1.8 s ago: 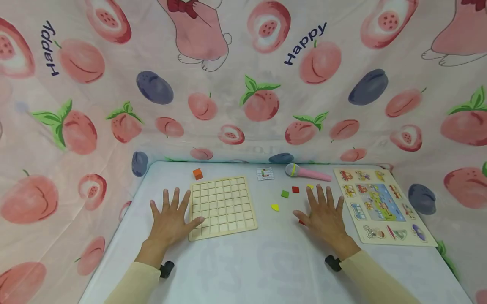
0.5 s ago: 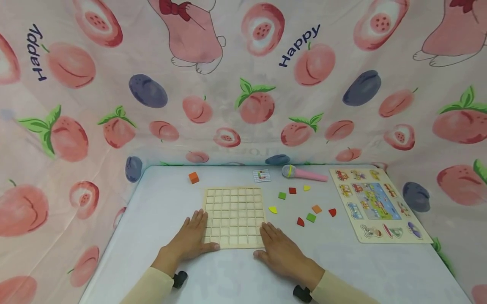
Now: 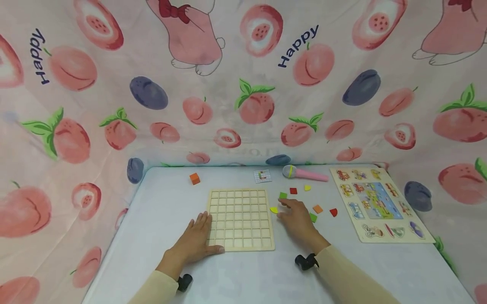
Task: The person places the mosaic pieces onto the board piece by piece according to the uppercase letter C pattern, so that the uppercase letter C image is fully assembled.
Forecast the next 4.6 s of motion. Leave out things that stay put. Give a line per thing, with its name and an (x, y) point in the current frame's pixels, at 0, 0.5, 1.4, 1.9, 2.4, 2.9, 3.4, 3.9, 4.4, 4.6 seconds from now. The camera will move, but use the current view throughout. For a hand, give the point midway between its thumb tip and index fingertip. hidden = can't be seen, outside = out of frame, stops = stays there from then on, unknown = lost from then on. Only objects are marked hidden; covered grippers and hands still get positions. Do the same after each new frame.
yellow quarter-circle tile: (274, 210) (279, 209) (278, 206) (262, 198) (237, 196) (234, 201) stops
right hand: (279, 207) (280, 211) (281, 206) (265, 197) (239, 195) (236, 199) (236, 201) (237, 199) (268, 188) (285, 185)

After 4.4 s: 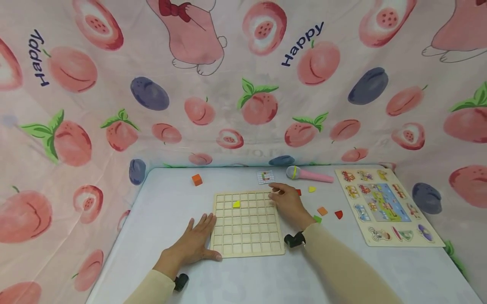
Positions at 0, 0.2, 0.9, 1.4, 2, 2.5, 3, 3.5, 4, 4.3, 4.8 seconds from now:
red square tile: (298, 193) (298, 193) (297, 195) (297, 190) (289, 189) (265, 194) (246, 202) stops
right hand: (271, 190) (289, 187) (299, 194) (299, 189) (291, 189) (267, 194) (249, 199) (247, 202) (254, 195) (278, 186) (313, 186)

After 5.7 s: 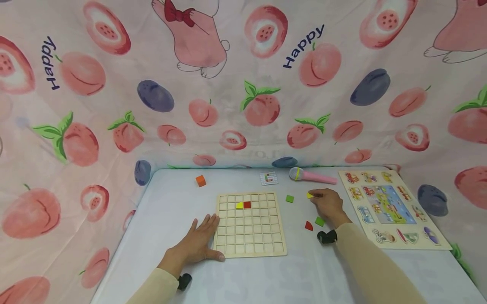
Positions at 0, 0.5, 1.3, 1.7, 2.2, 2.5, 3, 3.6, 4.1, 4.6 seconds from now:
yellow quarter-circle tile: (310, 196) (309, 193) (285, 187) (266, 193) (256, 202) stops
right hand: (312, 195) (310, 193) (285, 188) (267, 193) (256, 202) (256, 203) (256, 203) (280, 189) (292, 197) (292, 197)

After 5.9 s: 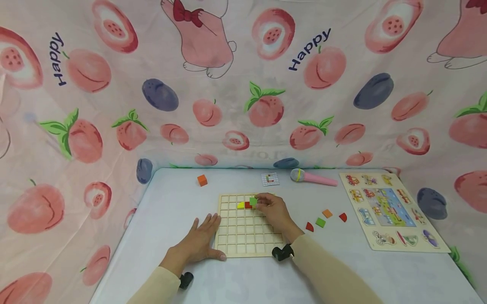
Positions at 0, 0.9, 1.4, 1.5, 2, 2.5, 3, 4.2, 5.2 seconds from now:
green square tile: (253, 201) (241, 212) stops
green square tile: (320, 223) (320, 223) (320, 223) (320, 223) (320, 223) (320, 223) (320, 223) (314, 213) (248, 213)
right hand: (256, 201) (243, 212) (242, 212) (243, 210) (258, 201) (297, 202) (325, 215) (318, 214) (252, 214)

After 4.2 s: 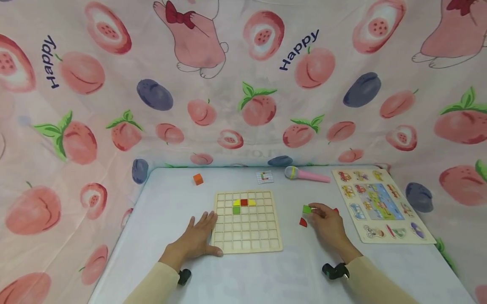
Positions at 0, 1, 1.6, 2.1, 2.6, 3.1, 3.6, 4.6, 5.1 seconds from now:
green square tile: (307, 209) (243, 210) (239, 216) stops
right hand: (311, 210) (247, 211) (242, 215) (241, 217) (261, 205) (304, 207) (302, 222) stops

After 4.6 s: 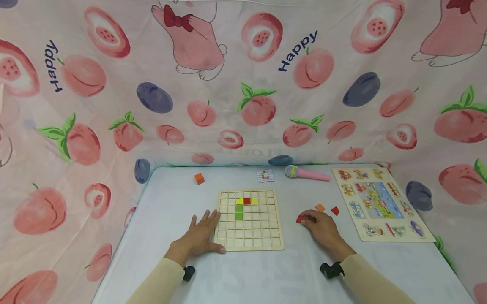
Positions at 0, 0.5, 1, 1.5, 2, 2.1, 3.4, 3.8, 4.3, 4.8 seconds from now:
red quarter-circle tile: (300, 219) (298, 222) (295, 214) (254, 216) (239, 224) stops
right hand: (301, 218) (300, 221) (296, 213) (256, 215) (241, 224) (241, 225) (291, 199) (318, 200) (322, 208) (319, 209)

